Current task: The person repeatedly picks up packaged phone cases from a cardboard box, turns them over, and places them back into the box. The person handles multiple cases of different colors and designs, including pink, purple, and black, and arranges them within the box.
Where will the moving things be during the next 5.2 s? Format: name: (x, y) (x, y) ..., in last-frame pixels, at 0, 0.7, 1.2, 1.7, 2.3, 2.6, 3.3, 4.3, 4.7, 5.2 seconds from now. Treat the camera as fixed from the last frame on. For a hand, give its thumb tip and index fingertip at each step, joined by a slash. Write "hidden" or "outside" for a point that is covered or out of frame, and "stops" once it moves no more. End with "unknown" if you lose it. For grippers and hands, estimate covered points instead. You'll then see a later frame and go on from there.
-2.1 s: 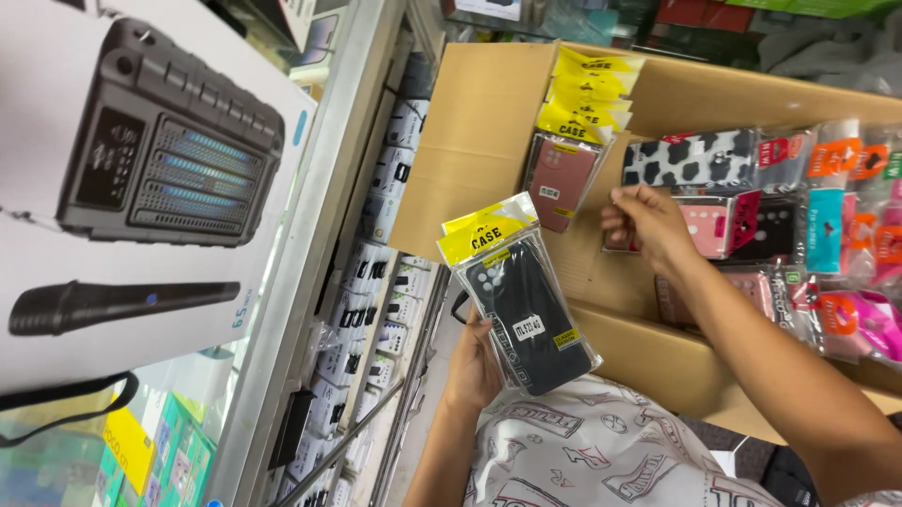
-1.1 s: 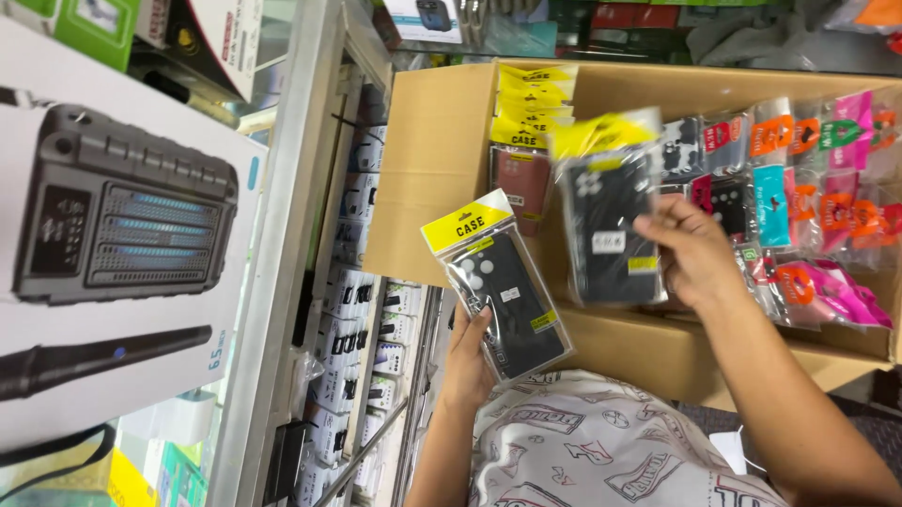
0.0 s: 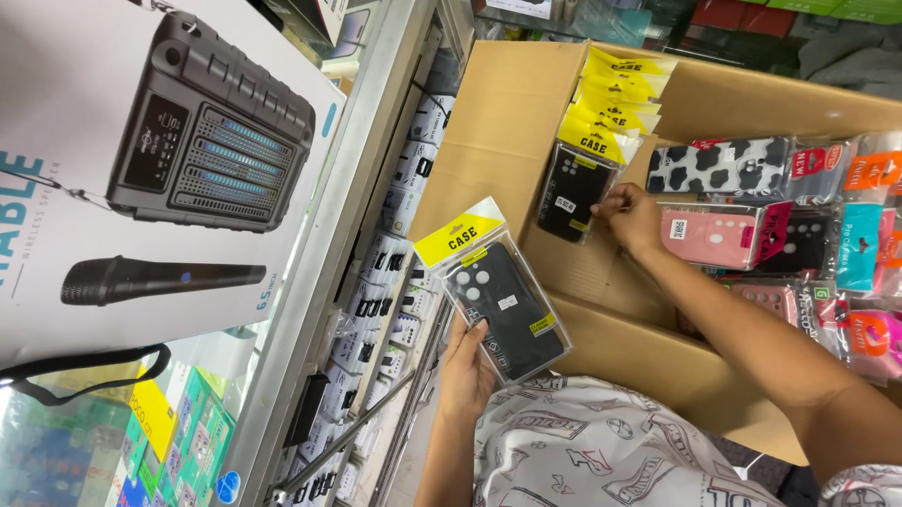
black phone case in yellow-header packet: (496, 294) (598, 282) (742, 207) (597, 189) (584, 196) stops
cow-print phone case in packet: (730, 166) (730, 166) (730, 166) (730, 166) (730, 166) (730, 166) (730, 166) (750, 195) (817, 213) (741, 257)
left hand: (482, 326)/(476, 291) (563, 298)/(570, 270) (581, 296)/(595, 273) (531, 297)/(542, 276) (525, 302)/(535, 282) (547, 288)/(557, 268) (716, 234)/(737, 186) (704, 189)/(708, 166) (732, 199)/(742, 192) (699, 246)/(703, 247)
right hand: (595, 209)/(606, 200) (642, 273)/(629, 265) (738, 239)/(741, 224) (609, 214)/(618, 209) (593, 222)/(605, 214) (650, 227)/(650, 223) (767, 362)/(756, 349) (789, 408)/(775, 394) (785, 392)/(770, 380) (779, 402)/(766, 390)

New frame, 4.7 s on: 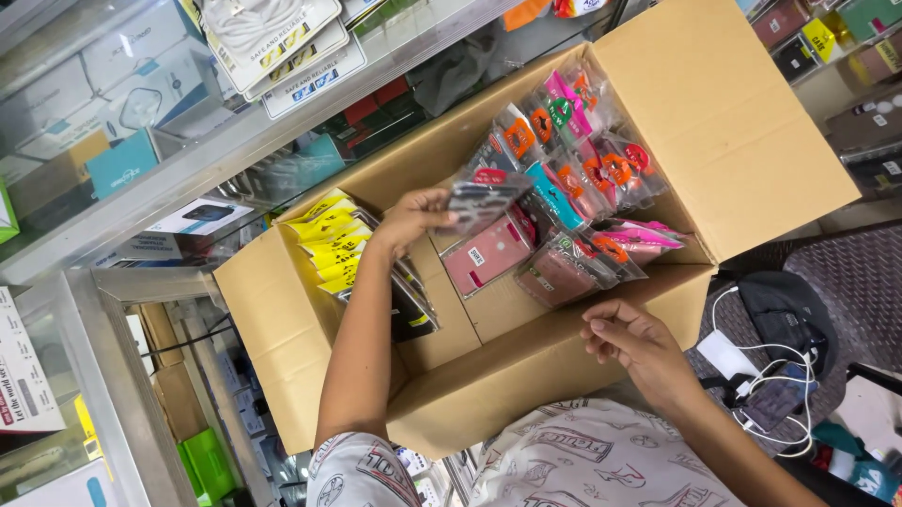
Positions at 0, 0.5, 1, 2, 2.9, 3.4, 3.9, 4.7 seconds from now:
cow-print phone case in packet: (486, 200) (494, 254) (490, 255) (469, 334) (369, 350) (363, 346) (367, 320) (371, 312)
pink phone case in magenta-header packet: (488, 253) hidden hidden (450, 304) (341, 447) (362, 452) (379, 416) (511, 262)
left hand: (455, 215)/(458, 201) (481, 250)/(488, 243) (483, 251)/(484, 241) (477, 338)/(461, 325) (330, 488)/(317, 484) (350, 501)/(330, 498) (357, 460)/(317, 453) (475, 261)/(488, 244)
right hand: (601, 324)/(590, 320) (609, 329)/(598, 325) (611, 328)/(600, 323) (516, 311)/(517, 294) (398, 329)/(413, 312) (381, 335)/(390, 325) (400, 315)/(399, 304) (620, 216)/(615, 209)

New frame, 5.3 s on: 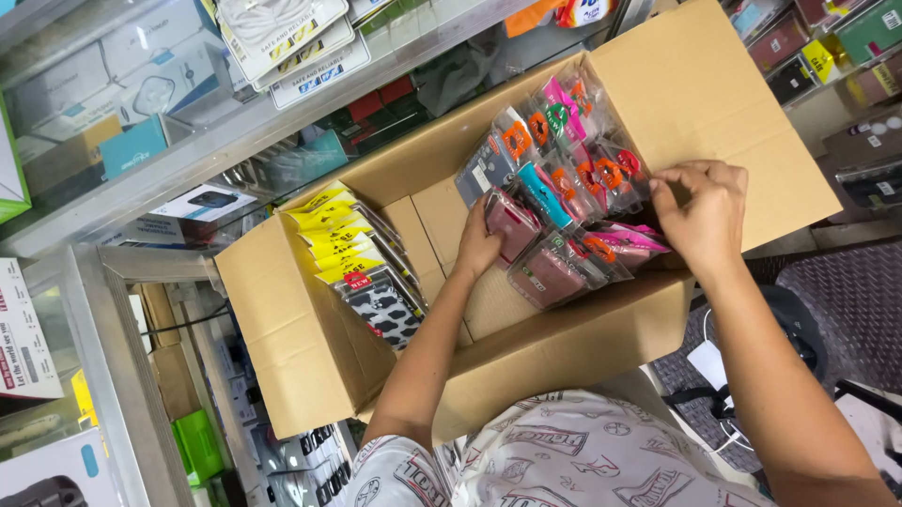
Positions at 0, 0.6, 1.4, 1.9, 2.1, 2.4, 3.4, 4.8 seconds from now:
dark red patterned phone case in packet: (627, 166) (629, 159) (559, 267) (455, 295) (426, 310) (407, 324) (394, 310) (387, 311)
left hand: (502, 229)/(483, 194) (510, 244)/(485, 197) (505, 297)/(486, 259) (395, 344)/(386, 323) (347, 353)/(344, 344) (330, 362)/(323, 352) (356, 367)/(337, 352) (537, 299)/(534, 274)
right hand: (657, 186)/(661, 182) (673, 163)/(671, 163) (597, 255)/(605, 247) (444, 325)/(436, 303) (426, 327)/(419, 306) (398, 337)/(391, 318) (405, 320)/(404, 298) (595, 257)/(594, 239)

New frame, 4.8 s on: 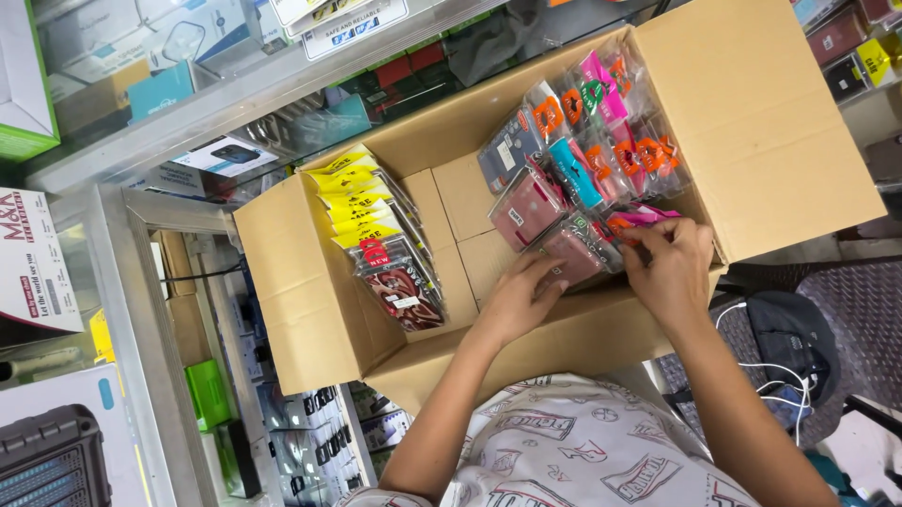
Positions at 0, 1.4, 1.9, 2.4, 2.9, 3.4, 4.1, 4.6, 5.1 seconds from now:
navy blue phone case in packet: hidden (608, 239) (482, 284) (416, 298) (402, 309) stops
left hand: (564, 285)/(562, 260) (548, 288)/(509, 223) (465, 300)/(455, 276) (344, 349)/(343, 334) (336, 366)/(341, 352) (343, 362)/(342, 349) (558, 318)/(545, 264) (538, 288)/(530, 261) (534, 295)/(528, 269)
right hand: (626, 249)/(628, 230) (652, 254)/(676, 254) (493, 303)/(489, 271) (433, 299)/(445, 287) (412, 309)/(420, 290) (426, 286)/(427, 276) (526, 246)/(471, 270) (678, 227)/(650, 224) (553, 201)/(559, 176)

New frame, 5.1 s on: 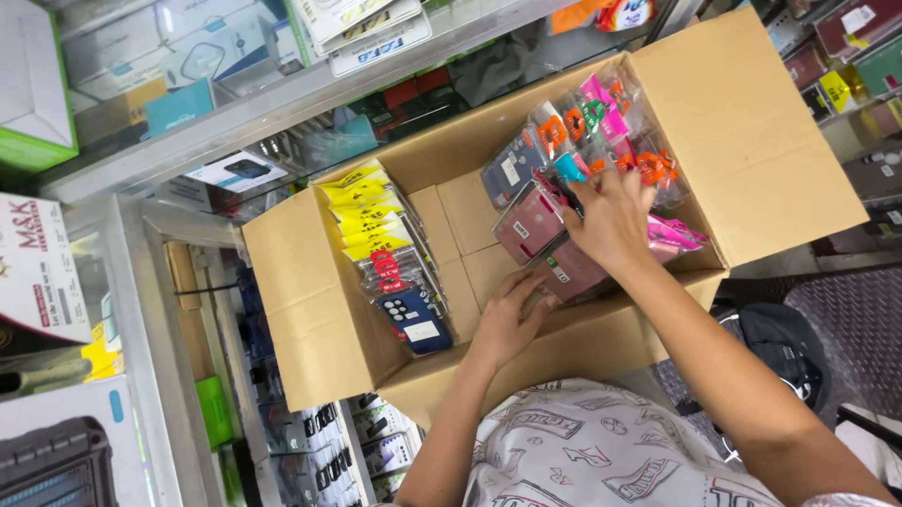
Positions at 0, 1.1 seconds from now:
pink phone case in magenta-header packet: (533, 220) (509, 294)
left hand: (550, 303)/(543, 277) (484, 292)/(483, 276)
right hand: (568, 211)/(574, 186) (527, 282)/(512, 276)

